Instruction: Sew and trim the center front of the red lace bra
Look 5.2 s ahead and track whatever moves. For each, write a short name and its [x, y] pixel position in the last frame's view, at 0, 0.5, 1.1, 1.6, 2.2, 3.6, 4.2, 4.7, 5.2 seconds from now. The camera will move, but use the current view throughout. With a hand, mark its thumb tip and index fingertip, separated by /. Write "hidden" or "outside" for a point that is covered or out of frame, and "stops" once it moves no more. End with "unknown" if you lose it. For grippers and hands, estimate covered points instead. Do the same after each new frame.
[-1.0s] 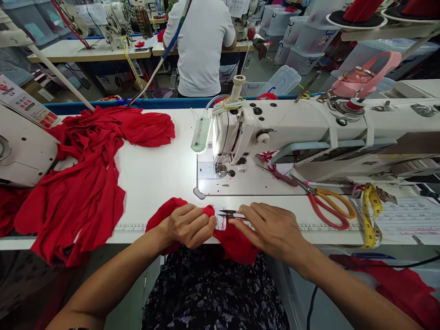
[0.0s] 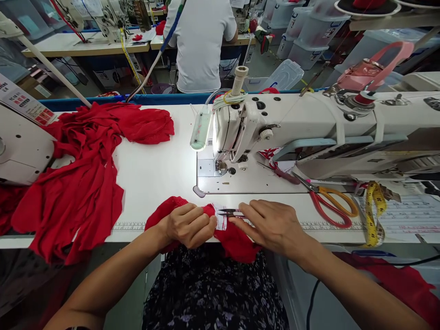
red lace bra: [219, 223] [219, 222] [216, 205] [212, 202] stops
small metal thread snips: [232, 213] [229, 214] [260, 188] [221, 222] [219, 219] [219, 218] [219, 218] [218, 218] [227, 201]
left hand: [210, 221]/[212, 223] [210, 221]/[212, 224] [212, 203]/[202, 205] [206, 199]/[198, 197] [212, 197]/[204, 198] [207, 192]/[202, 197] [207, 196]/[197, 197] [202, 192]/[199, 192] [207, 197]/[201, 199]
right hand: [233, 217]/[245, 215] [233, 216]/[243, 219] [255, 197]/[257, 197] [226, 208]/[215, 204] [223, 206]/[212, 199] [221, 206]/[211, 199] [225, 208]/[210, 199] [224, 207]/[210, 198] [228, 197]/[221, 188]

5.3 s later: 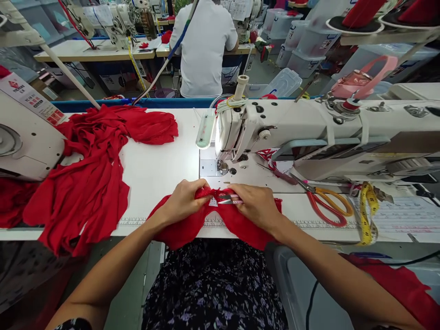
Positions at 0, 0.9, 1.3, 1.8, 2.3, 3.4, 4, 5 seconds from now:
red lace bra: [214, 201] [217, 228] stops
small metal thread snips: [230, 199] [225, 219] [226, 221] [226, 222] [226, 220] [226, 223] [226, 221] [225, 219]
left hand: [210, 195]/[206, 197] [202, 232]/[202, 239] [206, 229]/[206, 230] [206, 229]/[207, 230] [205, 229]/[207, 230] [205, 230]/[207, 230] stops
right hand: [236, 194]/[229, 189] [229, 224]/[237, 223] [229, 225]/[238, 224] [228, 226]/[237, 223] [228, 226]/[233, 221] [229, 229]/[233, 225] [229, 225]/[236, 224] [227, 223]/[235, 223]

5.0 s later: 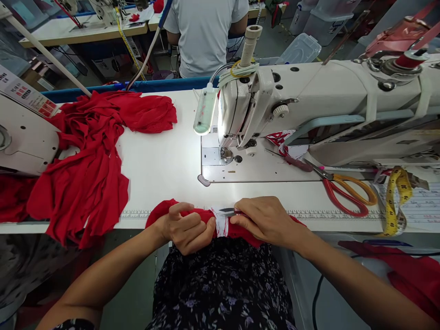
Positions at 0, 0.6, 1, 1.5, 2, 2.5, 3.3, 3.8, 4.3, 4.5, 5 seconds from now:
red lace bra: [221, 225] [220, 205] [223, 193] [219, 192] [219, 179] [220, 178] [221, 179] [220, 180] [219, 179] [219, 179] [220, 184]
small metal thread snips: [230, 212] [268, 202] [244, 205] [237, 208] [237, 196] [238, 195] [237, 195] [240, 193] [237, 181] [232, 186] [234, 194]
left hand: [204, 225]/[208, 226] [209, 191]/[208, 197] [212, 186]/[217, 174] [213, 194]/[221, 192] [215, 174]/[215, 178] [217, 168]/[214, 173] [216, 173]/[219, 177] [213, 185]/[220, 177] [213, 186]/[221, 177] [211, 186]/[218, 178] [209, 190]/[218, 181]
right hand: [231, 217]/[240, 216] [269, 198]/[261, 198] [244, 193]/[229, 190] [241, 194]/[221, 193] [238, 182]/[221, 183] [239, 180]/[222, 181] [238, 182]/[222, 182] [244, 183]/[221, 182] [231, 179]/[224, 176] [225, 180]/[220, 175] [229, 187]/[221, 180]

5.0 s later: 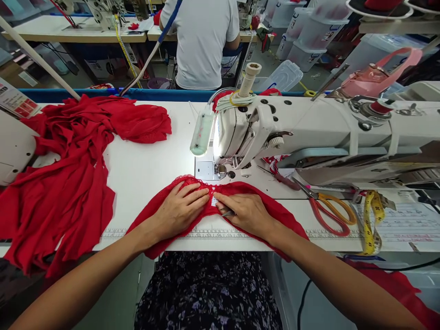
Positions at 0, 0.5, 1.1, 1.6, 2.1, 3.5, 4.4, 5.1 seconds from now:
small metal thread snips: [226, 212] [226, 212] [237, 203] [232, 206] [231, 207] [236, 204] [225, 190] [222, 187]
left hand: [201, 207]/[211, 198] [201, 205]/[211, 197] [203, 209]/[215, 207] [211, 212]/[211, 184] [208, 212]/[211, 199] [212, 215]/[219, 202] [223, 242]/[221, 223] [225, 244]/[222, 223]
right hand: [222, 204]/[214, 196] [222, 204]/[215, 196] [224, 202]/[218, 189] [217, 215]/[214, 180] [218, 214]/[215, 179] [234, 201]/[220, 196] [216, 191]/[210, 190] [211, 191]/[209, 184]

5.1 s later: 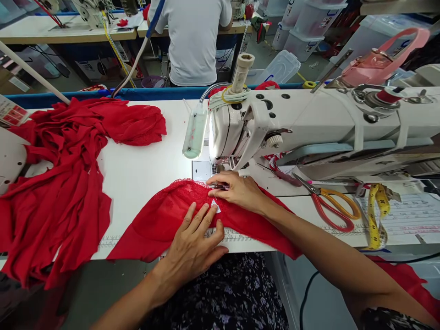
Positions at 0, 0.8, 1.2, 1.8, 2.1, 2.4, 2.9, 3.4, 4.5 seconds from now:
red lace bra: [214, 205] [213, 207] [213, 208] [214, 208] [213, 208] [215, 208] [214, 216] [215, 231] [213, 233]
small metal thread snips: [220, 187] [226, 211] [224, 211] [225, 211] [227, 210] [228, 202] [231, 237] [251, 232] [219, 226]
left hand: [226, 246]/[222, 225] [213, 223]/[211, 211] [212, 224]/[213, 206] [214, 225]/[214, 205] [208, 201]/[207, 188] [212, 201]/[205, 192] [204, 212]/[207, 212] [205, 232]/[206, 234] [204, 234]/[206, 238]
right hand: [209, 192]/[207, 185] [228, 206]/[214, 203] [227, 207]/[214, 204] [228, 207]/[214, 204] [230, 205]/[215, 204] [225, 198]/[215, 183] [236, 219]/[217, 213] [233, 239]/[237, 222] [224, 230]/[225, 225]

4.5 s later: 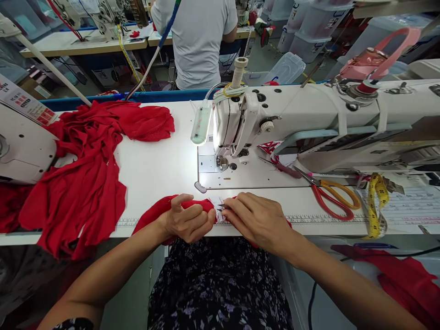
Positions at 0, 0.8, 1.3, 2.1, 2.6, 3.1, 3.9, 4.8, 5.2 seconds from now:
red lace bra: [217, 214] [218, 212] [217, 212] [217, 212] [217, 212] [217, 211] [220, 201] [217, 194] [218, 194]
small metal thread snips: [223, 208] [233, 206] [230, 210] [231, 211] [229, 211] [233, 212] [259, 198] [230, 205] [231, 205]
left hand: [209, 213]/[211, 217] [207, 214]/[212, 222] [209, 214]/[212, 219] [210, 213]/[211, 217] [210, 213]/[211, 216] [209, 213]/[212, 216] [216, 191]/[214, 192] [212, 201]/[219, 191] [208, 199]/[218, 191]
right hand: [227, 210]/[228, 207] [230, 210]/[227, 204] [225, 214]/[229, 212] [226, 214]/[232, 211] [224, 215]/[231, 212] [225, 215]/[230, 212] [258, 197]/[250, 193] [227, 200]/[220, 196] [228, 201]/[221, 195]

